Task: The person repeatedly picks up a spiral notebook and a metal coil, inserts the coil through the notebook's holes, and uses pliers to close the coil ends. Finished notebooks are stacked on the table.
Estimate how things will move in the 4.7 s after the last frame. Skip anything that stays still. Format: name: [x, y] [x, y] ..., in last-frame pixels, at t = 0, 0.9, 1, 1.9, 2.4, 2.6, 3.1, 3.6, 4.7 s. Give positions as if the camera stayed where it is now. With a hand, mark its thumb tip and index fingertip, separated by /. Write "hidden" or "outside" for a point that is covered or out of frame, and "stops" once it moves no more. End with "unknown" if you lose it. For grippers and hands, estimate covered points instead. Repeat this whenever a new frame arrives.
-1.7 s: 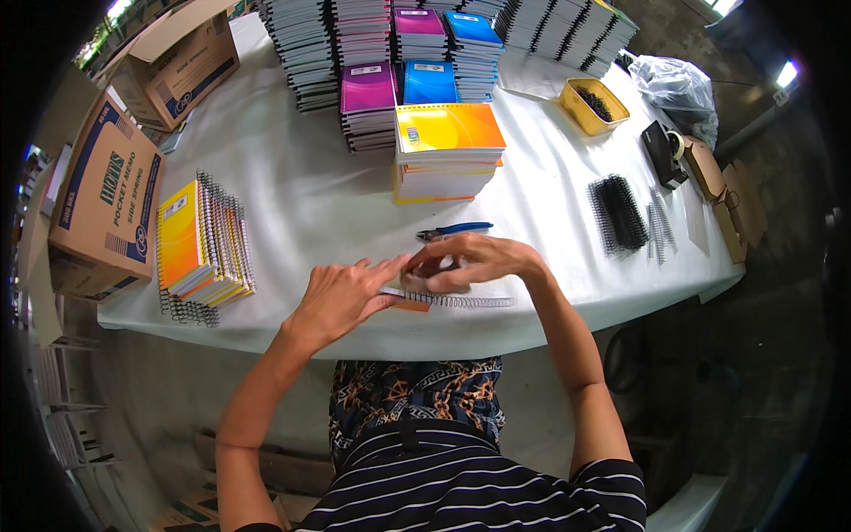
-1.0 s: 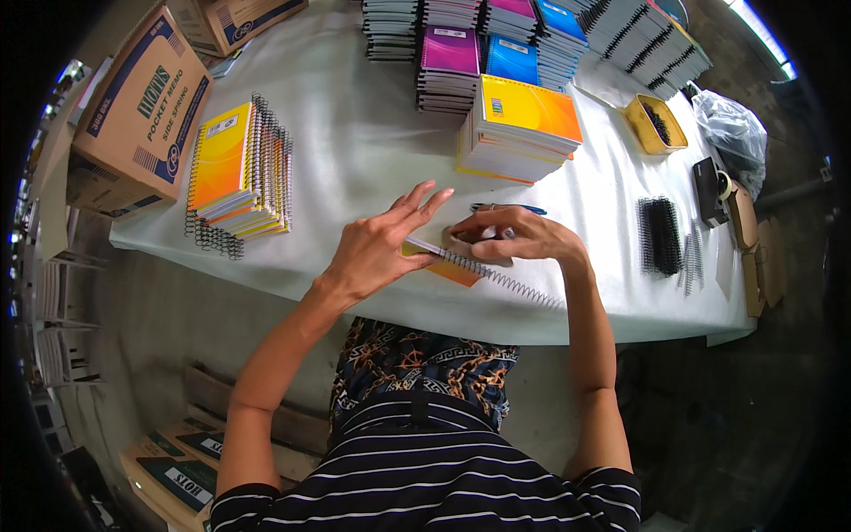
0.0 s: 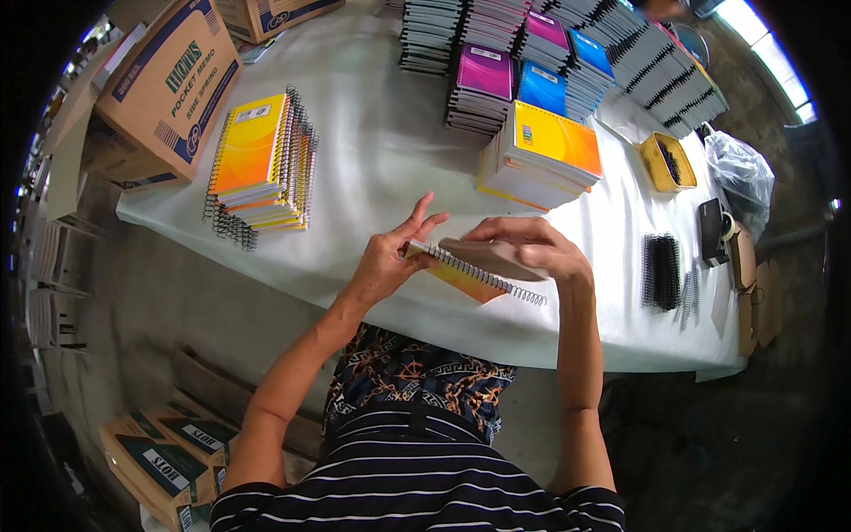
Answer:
yellow-orange spiral notebook: [461, 275] [465, 269] [469, 269] [446, 228] [448, 224] [434, 215] [251, 142] [261, 148] [248, 153]
stack of yellow spiral notebooks: [262, 162] [262, 162] [262, 162] [262, 162] [262, 162] [262, 162] [262, 162] [267, 188] [257, 187]
blue-handled pliers: [520, 237] [520, 237] [520, 237] [515, 240] [462, 278] [472, 268] [509, 242] stops
brown curved pad: [492, 258] [561, 248] [576, 247] [579, 255] stops
black metal coil: [485, 277] [475, 258] [477, 263] [462, 241] [466, 226] [453, 214] [288, 137] [295, 126] [282, 143]
left hand: [442, 265]/[428, 191] [441, 275]/[457, 233] [438, 281]/[455, 245] [448, 266]/[454, 222] [448, 256]/[449, 209] [434, 237]/[434, 185] [307, 182]/[273, 133] [239, 112]/[243, 109] [210, 93]/[229, 113]
right hand: [492, 264]/[461, 243] [558, 257]/[555, 232] [537, 267]/[548, 234] [512, 260]/[516, 233] [468, 291]/[462, 272] [484, 270]/[472, 258] [477, 241]/[480, 211] [266, 138]/[301, 103] [322, 165]/[326, 143]

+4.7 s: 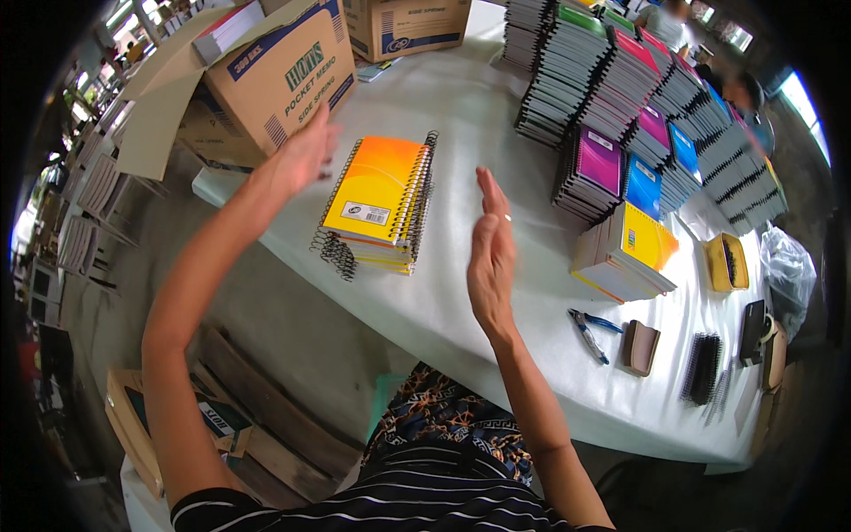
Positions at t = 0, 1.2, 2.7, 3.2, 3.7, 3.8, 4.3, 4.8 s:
yellow-orange spiral notebook: [376, 186] [509, 263] [585, 294] stops
stack of yellow spiral notebooks: [379, 223] [491, 287] [520, 292] stops
blue-handled pliers: [592, 330] [592, 330] [597, 337] [535, 320] stops
black metal coil: [414, 188] [502, 281] hidden hidden hidden hidden hidden hidden
left hand: [335, 105]/[344, 129] [492, 210]/[490, 238] [554, 274]/[578, 253] [555, 267]/[588, 254] [554, 266]/[584, 252] [553, 265]/[584, 251] [546, 270]/[576, 255] [544, 274]/[579, 263]
right hand: [452, 223]/[455, 200] [525, 320]/[547, 303] [611, 337]/[576, 326] [568, 296]/[499, 324] [563, 295]/[502, 325] [566, 298]/[503, 325] [561, 300]/[508, 333] [561, 304]/[510, 335]

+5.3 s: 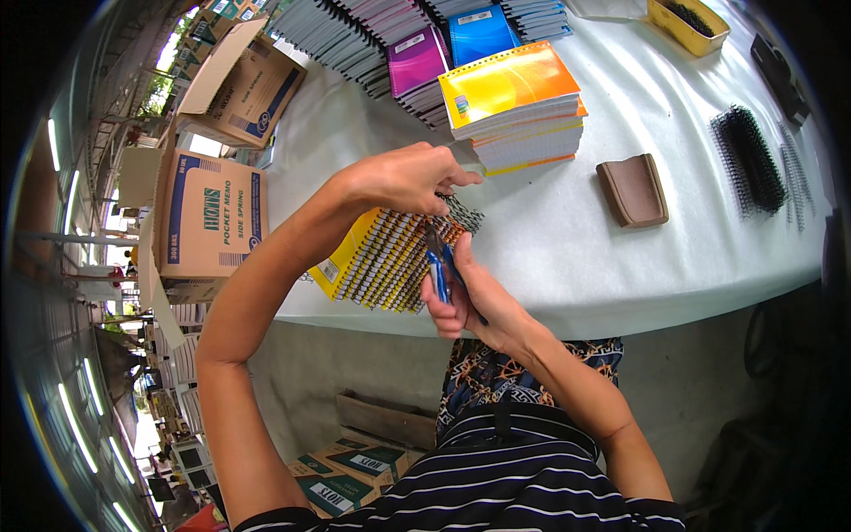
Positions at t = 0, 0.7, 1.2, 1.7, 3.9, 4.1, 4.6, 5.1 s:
blue-handled pliers: [440, 263] [451, 271] [452, 261] [456, 268] [467, 268] [474, 283] [472, 262] [474, 283]
left hand: [441, 211]/[476, 173] [437, 207]/[478, 182] [448, 217]/[462, 195] [448, 218]/[471, 198] [461, 227]/[460, 209] [467, 227]/[460, 214] [465, 222]/[455, 211] [462, 221]/[461, 211]
right hand: [470, 229]/[426, 295] [474, 231]/[428, 295] [476, 227]/[439, 291] [479, 232]/[442, 294] [483, 232]/[454, 294] [487, 239]/[456, 299] [484, 227]/[461, 287] [485, 236]/[456, 297]

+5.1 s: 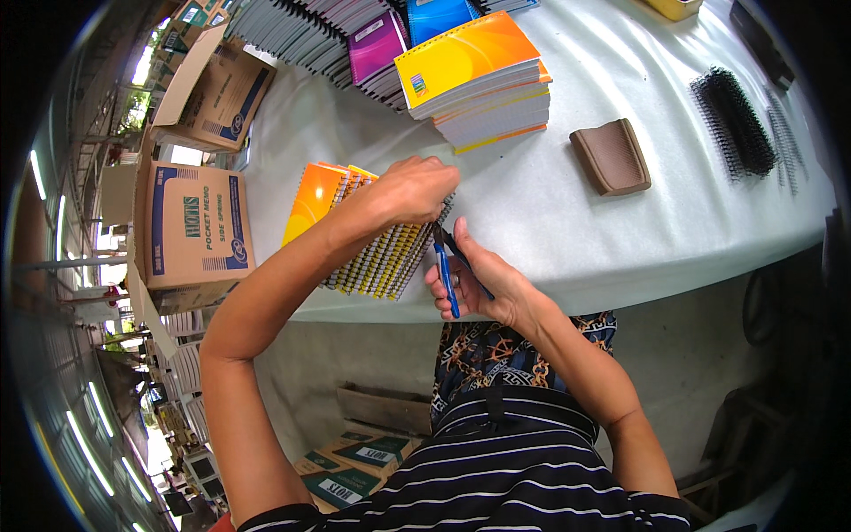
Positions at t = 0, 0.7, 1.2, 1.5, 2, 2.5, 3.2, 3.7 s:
blue-handled pliers: [449, 265] [455, 258] [455, 247] [456, 266] [453, 255] [563, 172] [578, 193] [578, 193]
left hand: [435, 203]/[434, 193] [431, 197]/[445, 185] [438, 204]/[448, 188] [437, 204]/[450, 186] [446, 209]/[455, 190] [484, 200]/[501, 175] [260, 302]/[228, 265] [413, 308]/[346, 298]
right hand: [459, 216]/[434, 281] [465, 211]/[436, 271] [470, 210]/[451, 264] [465, 221]/[437, 278] [464, 215]/[446, 266] [544, 195]/[588, 156] [481, 225]/[479, 201] unknown

